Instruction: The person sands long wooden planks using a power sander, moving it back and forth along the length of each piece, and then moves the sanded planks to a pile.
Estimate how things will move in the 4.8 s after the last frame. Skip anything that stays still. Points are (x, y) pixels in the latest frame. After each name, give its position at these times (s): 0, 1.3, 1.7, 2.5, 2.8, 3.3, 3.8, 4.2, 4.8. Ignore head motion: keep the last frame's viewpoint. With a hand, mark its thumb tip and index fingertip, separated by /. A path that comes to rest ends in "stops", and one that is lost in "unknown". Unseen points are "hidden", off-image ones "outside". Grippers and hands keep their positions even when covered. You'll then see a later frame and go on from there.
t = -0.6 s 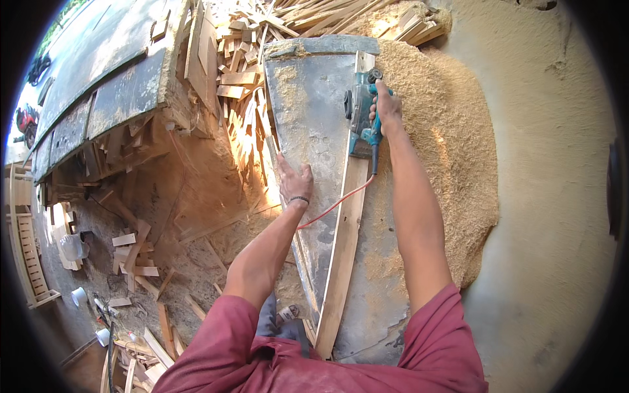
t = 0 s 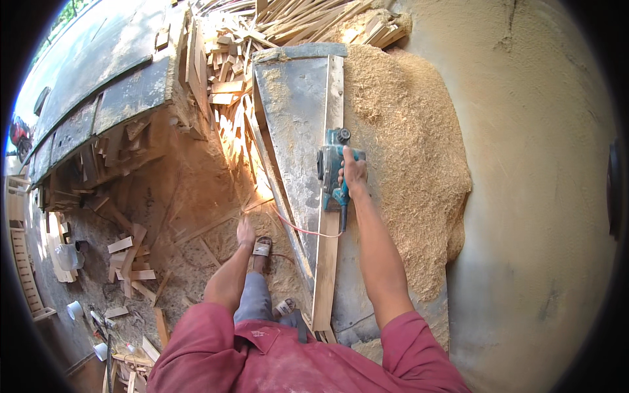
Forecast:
teal electric hand planer (sander) with red cord: (338, 169) (320, 338) (320, 332) (322, 298) (323, 273) (324, 215) (323, 172) (322, 126) (319, 73)
left hand: (249, 224)/(248, 220) (233, 327)/(233, 326) (232, 326)/(232, 325) (230, 315)/(230, 314) (234, 310)/(232, 306) (307, 325)/(312, 319) (339, 298)/(346, 288) (338, 300)/(345, 293) (340, 307)/(345, 301)
right hand: (344, 147)/(343, 164) (320, 348)/(319, 350) (319, 343)/(318, 345) (322, 303)/(321, 304) (325, 274)/(323, 281) (326, 202)/(324, 215) (325, 152)/(324, 170) (323, 104)/(324, 120) (317, 52)/(319, 67)

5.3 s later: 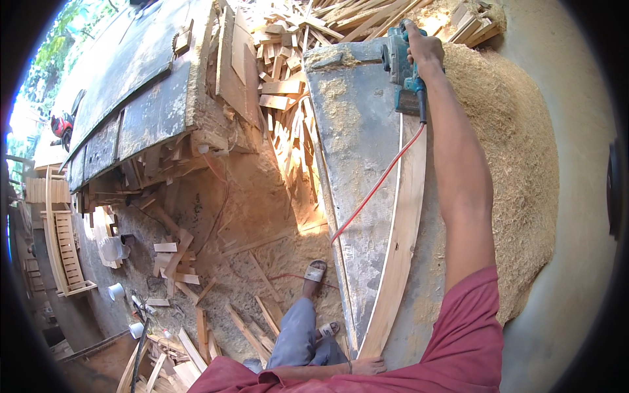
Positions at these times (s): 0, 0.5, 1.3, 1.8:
teal electric hand planer (sander) with red cord: (409, 65) (407, 49) (408, 42) (439, 140)
left hand: (376, 374)/(382, 370) (372, 369)/(379, 365) (375, 356)/(381, 350) (380, 362)/(388, 357)
right hand: (409, 25)/(409, 48) (404, 7)/(409, 28) (405, 4)/(411, 31) (459, 148)/(451, 160)

